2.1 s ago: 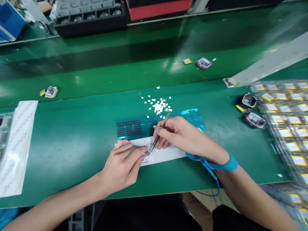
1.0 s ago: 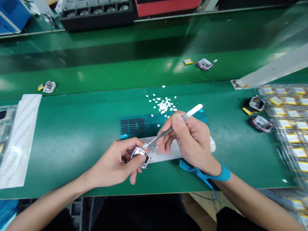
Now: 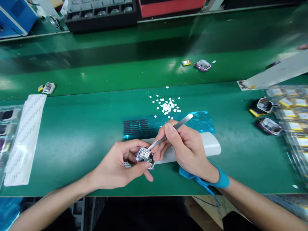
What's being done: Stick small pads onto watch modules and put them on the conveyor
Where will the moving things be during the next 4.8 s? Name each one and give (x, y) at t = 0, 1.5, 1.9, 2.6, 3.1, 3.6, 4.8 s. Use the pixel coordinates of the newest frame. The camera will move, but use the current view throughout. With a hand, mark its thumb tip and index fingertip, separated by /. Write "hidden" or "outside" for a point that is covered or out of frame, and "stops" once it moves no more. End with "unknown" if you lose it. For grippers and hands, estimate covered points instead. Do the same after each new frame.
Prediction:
metal tweezers: (170, 133) hidden hidden hidden (174, 166) (160, 165) (159, 166)
purple watch module with yellow battery: (145, 157) (147, 137) (146, 137) (146, 145) (124, 124) (113, 126) (122, 128)
left hand: (154, 164)/(156, 159) (139, 133)/(144, 134) (139, 134)/(148, 131) (142, 140)/(149, 140) (129, 121)/(132, 127) (125, 121)/(120, 125) (133, 125)/(125, 123)
right hand: (165, 125)/(159, 139) (161, 127)/(146, 125) (154, 136)/(140, 129) (174, 124)/(152, 116) (163, 156)/(147, 151) (156, 161)/(142, 154) (160, 162)/(140, 153)

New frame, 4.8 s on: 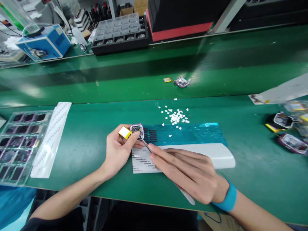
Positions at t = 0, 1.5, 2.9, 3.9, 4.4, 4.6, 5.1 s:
metal tweezers: (168, 171) hidden (157, 165) (161, 160) (163, 164) (163, 164) (159, 157)
purple watch module with yellow battery: (137, 132) (89, 97) stops
purple watch module with yellow battery: (182, 82) (182, 82) (140, 140) (141, 141) (141, 151) (141, 151) (140, 146)
left hand: (144, 131)/(137, 129) (116, 110)/(118, 111) (143, 139)/(145, 141) (141, 137)/(146, 140) (146, 144)/(149, 150) (147, 146)/(150, 151) (145, 142)/(144, 141)
right hand: (169, 167)/(150, 158) (166, 117)/(159, 119) (147, 147)/(143, 137) (159, 143)/(146, 141) (159, 146)/(148, 141) (157, 144)/(150, 141) (161, 144)/(146, 138)

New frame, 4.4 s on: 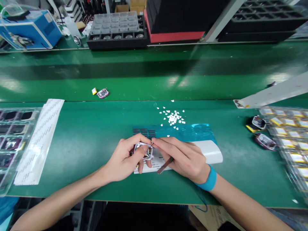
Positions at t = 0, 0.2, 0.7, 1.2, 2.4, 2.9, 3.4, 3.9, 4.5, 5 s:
metal tweezers: (166, 164) (166, 164) (162, 157) (161, 157) (165, 145) (237, 137) (196, 159) (196, 157) (205, 153) (212, 156)
purple watch module with yellow battery: (144, 151) (144, 152) (142, 147) (144, 148) (146, 156) (162, 177) (163, 169) (165, 167) (164, 170) (159, 158)
left hand: (149, 145)/(152, 150) (150, 146)/(152, 152) (147, 143)/(146, 141) (147, 144)/(145, 144) (147, 155)/(148, 150) (161, 174)/(163, 174) (160, 168)/(164, 166) (161, 167)/(166, 162) (154, 168)/(162, 171) (152, 155)/(159, 157)
right hand: (161, 146)/(151, 141) (159, 144)/(153, 141) (163, 144)/(148, 139) (164, 144)/(150, 142) (149, 150)/(154, 156) (286, 103)/(221, 132) (187, 153)/(180, 158) (187, 152)/(177, 158) (199, 148)/(188, 155) (203, 152)/(191, 161)

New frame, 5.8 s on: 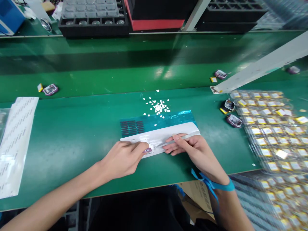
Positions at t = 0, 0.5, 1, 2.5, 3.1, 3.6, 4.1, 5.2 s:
metal tweezers: (178, 139) (179, 139) (183, 145) (172, 121) (187, 121) (204, 122) (166, 129) (162, 127)
purple watch module with yellow battery: (148, 150) (150, 153) (147, 152) (147, 143) (153, 161) (152, 156) stops
left hand: (143, 150)/(146, 150) (144, 150)/(148, 152) (145, 150)/(154, 151) (138, 144)/(148, 140) (150, 159)/(152, 156) (148, 155)/(150, 154) stops
right hand: (170, 136)/(164, 144) (173, 136)/(164, 142) (174, 144)/(160, 143) (152, 120)/(152, 124) (174, 100)/(167, 95) (191, 113)/(164, 125) (157, 121)/(157, 138) (151, 123)/(153, 139)

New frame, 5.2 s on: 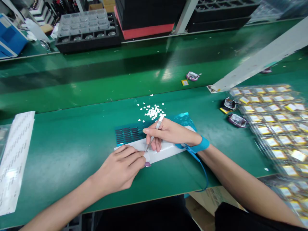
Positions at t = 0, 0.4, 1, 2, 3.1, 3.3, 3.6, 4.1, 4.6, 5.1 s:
metal tweezers: (154, 133) (158, 126) (151, 132) (149, 131) (150, 132) (169, 132) (163, 119) (155, 125) (166, 139) (158, 168)
purple watch module with yellow battery: (147, 164) (146, 164) (134, 153) (136, 154) (135, 154) (135, 157) (133, 149) (135, 148) (96, 118) (119, 133)
left hand: (141, 163)/(145, 163) (140, 165)/(146, 164) (139, 162)/(142, 148) (140, 162)/(145, 151) (134, 156)/(145, 146) (133, 155)/(144, 148) (130, 148)/(136, 145) (132, 146)/(139, 141) (99, 120)/(105, 124) (121, 132)/(119, 133)
right hand: (142, 131)/(148, 146) (146, 129)/(148, 137) (141, 135)/(141, 146) (136, 132)/(138, 145) (137, 135)/(140, 152) (154, 131)/(146, 142) (150, 119)/(153, 133) (143, 125)/(137, 130) (148, 130)/(137, 122) (139, 156)/(132, 151)

